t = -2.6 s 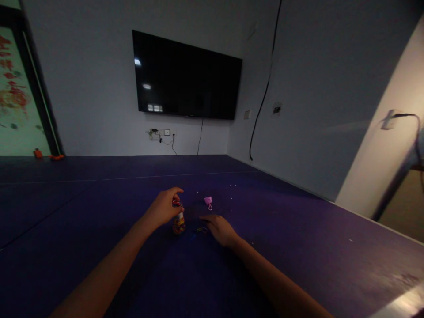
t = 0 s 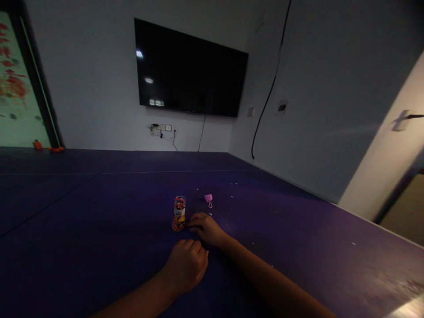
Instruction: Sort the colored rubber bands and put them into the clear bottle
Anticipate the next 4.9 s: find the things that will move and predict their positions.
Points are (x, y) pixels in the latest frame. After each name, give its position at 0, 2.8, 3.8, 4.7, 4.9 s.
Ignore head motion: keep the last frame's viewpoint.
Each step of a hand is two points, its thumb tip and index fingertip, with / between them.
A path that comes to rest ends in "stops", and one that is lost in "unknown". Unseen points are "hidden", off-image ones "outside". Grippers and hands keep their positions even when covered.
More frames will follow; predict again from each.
right hand: (191, 230)/(185, 229) (202, 226)/(195, 224) (203, 226)/(195, 223) (190, 222)/(185, 222) (190, 226)/(185, 222)

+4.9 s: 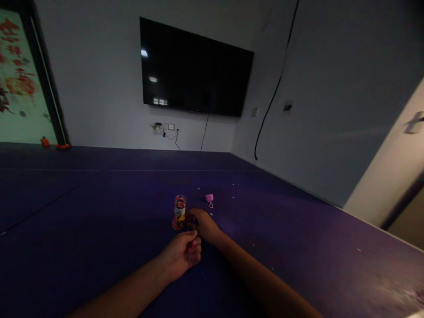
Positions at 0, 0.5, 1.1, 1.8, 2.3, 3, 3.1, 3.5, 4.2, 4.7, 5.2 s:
bunch of colored rubber bands: (193, 246) (192, 250) (191, 245) (190, 246) (191, 245) (187, 212) (186, 207) (183, 188) (181, 193) (182, 196) (182, 198)
left hand: (197, 233)/(195, 238) (196, 238)/(200, 236) (189, 226)/(201, 231) (190, 226)/(199, 229) (194, 227)/(199, 231) (179, 162)/(179, 177) (181, 162)/(181, 176) (187, 167)/(186, 178) (181, 171)/(184, 180) (184, 172)/(188, 180) (184, 171)/(190, 176)
right hand: (191, 225)/(186, 221) (198, 221)/(192, 221) (202, 264)/(206, 257) (201, 253)/(199, 255) (207, 232)/(201, 230) (194, 250)/(192, 247) (188, 272)/(189, 259) (191, 269)/(192, 268) (183, 198)/(185, 198) (185, 204)/(183, 198) (182, 209)/(182, 193)

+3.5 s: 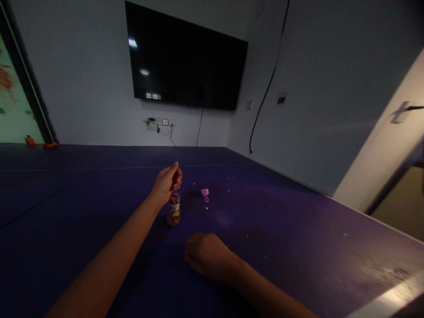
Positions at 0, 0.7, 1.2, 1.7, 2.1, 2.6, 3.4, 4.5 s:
bunch of colored rubber bands: (176, 184) (174, 189) (175, 192) (176, 193) (175, 192) (176, 192) (176, 193) hidden
right hand: (186, 262)/(188, 262) (177, 193)/(179, 193) (179, 199)/(177, 194) (176, 204)/(175, 189) (175, 204)/(178, 186) (174, 204)/(178, 182) (175, 204)/(174, 193) (174, 204)/(172, 194)

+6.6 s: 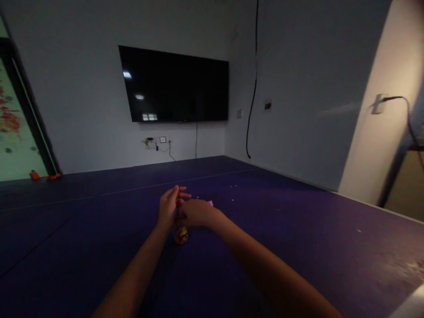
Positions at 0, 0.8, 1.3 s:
left hand: (180, 185)/(185, 190) (177, 221)/(183, 217) (177, 221)/(181, 216)

